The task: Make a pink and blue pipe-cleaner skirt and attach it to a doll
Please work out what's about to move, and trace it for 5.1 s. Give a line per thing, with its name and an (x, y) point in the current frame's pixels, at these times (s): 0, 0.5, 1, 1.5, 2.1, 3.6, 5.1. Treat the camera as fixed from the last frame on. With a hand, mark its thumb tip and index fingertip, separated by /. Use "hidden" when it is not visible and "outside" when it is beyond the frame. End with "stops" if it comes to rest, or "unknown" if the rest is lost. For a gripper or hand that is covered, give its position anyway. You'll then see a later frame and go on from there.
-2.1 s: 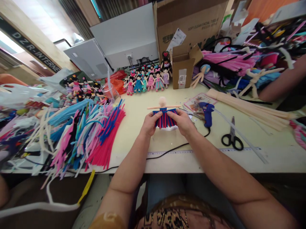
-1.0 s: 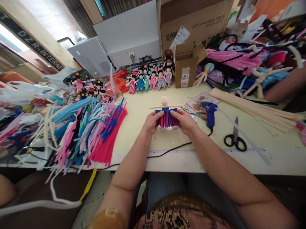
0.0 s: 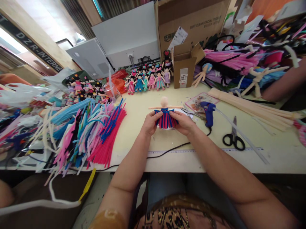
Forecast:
right hand: (169, 112)/(168, 114) (169, 112)/(169, 115) (169, 112)/(172, 112) (166, 115)/(164, 111) (166, 116)/(166, 113) (167, 116)/(164, 114) (169, 114)/(165, 108)

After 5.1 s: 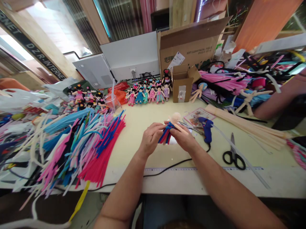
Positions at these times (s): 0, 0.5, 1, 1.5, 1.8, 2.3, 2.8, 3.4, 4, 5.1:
pipe-cleaner doll with pink and blue skirt: (169, 128) (168, 130) (167, 131) (166, 131) (166, 131) (166, 133) (167, 129) (167, 124) (171, 122) (172, 122)
left hand: (163, 130)/(169, 127) (166, 133)/(166, 129) (165, 130)/(166, 129) (165, 129)/(164, 127) (165, 130)/(159, 126) (165, 131)/(160, 131) (162, 129)/(166, 127) (165, 127)/(166, 125) (167, 125)/(167, 123) (158, 118)/(161, 121)
right hand: (170, 130)/(166, 123) (166, 131)/(163, 125) (165, 131)/(163, 126) (166, 132)/(164, 127) (165, 132)/(164, 129) (164, 134)/(162, 129) (164, 129)/(164, 129) (166, 127)/(163, 120) (170, 125)/(166, 117) (174, 121)/(173, 119)

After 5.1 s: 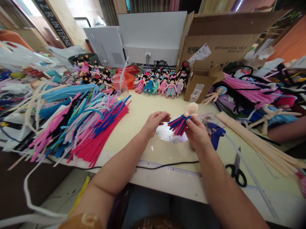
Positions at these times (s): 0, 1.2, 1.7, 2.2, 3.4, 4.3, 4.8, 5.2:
pipe-cleaner doll with pink and blue skirt: (183, 121) (178, 123) (184, 121) (177, 128) (168, 121) (164, 118) (165, 118) (162, 116)
left hand: (168, 113)/(169, 116) (218, 51)/(208, 65) (172, 88)/(172, 85) (183, 126)/(182, 121) (170, 119)/(168, 117) (163, 114)/(164, 111) (164, 115)/(164, 113) (161, 113)/(161, 111)
right hand: (187, 120)/(185, 117) (178, 119)/(177, 120) (186, 117)/(183, 117) (177, 123)/(176, 122) (180, 121)/(177, 120) (172, 128)/(175, 128) (176, 125)/(177, 129) (176, 124)/(174, 127)

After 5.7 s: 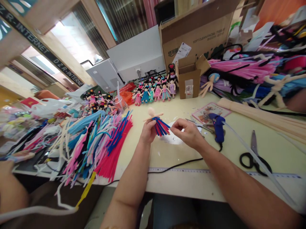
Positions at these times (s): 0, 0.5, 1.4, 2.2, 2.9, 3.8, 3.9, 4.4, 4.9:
pipe-cleaner doll with pink and blue skirt: (158, 123) (157, 123) (152, 124) (151, 125) (153, 129) (153, 129) (154, 129) (153, 127) (155, 126)
left hand: (156, 120)/(157, 117) (153, 121)/(156, 119) (147, 123)/(152, 121) (146, 126)/(152, 123) (147, 127)/(154, 125) (149, 127)/(155, 124) (149, 127)/(155, 124) (150, 126)/(155, 123) (152, 125)/(156, 123)
right hand: (172, 128)/(174, 131) (169, 133)/(169, 132) (167, 133)/(164, 134) (162, 139)/(162, 135) (167, 136)/(163, 133) (166, 135)/(168, 137) (166, 135)/(168, 137) (167, 134)/(170, 139) (169, 133)/(171, 138)

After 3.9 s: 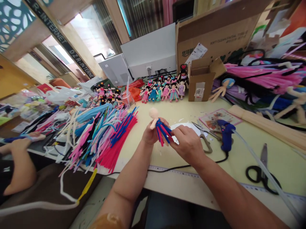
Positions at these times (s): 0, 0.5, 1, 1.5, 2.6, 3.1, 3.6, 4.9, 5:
left hand: (155, 125)/(161, 123) (156, 124)/(161, 121) (158, 123)/(162, 121) (159, 123)/(163, 121) (156, 122)/(159, 118) stops
right hand: (171, 135)/(172, 137) (173, 134)/(175, 140) (175, 133)/(175, 138) (174, 134)/(175, 139) (170, 132)/(175, 136) (173, 127)/(175, 134) (171, 132)/(173, 135) (171, 137)/(171, 137) (171, 136)/(172, 136)

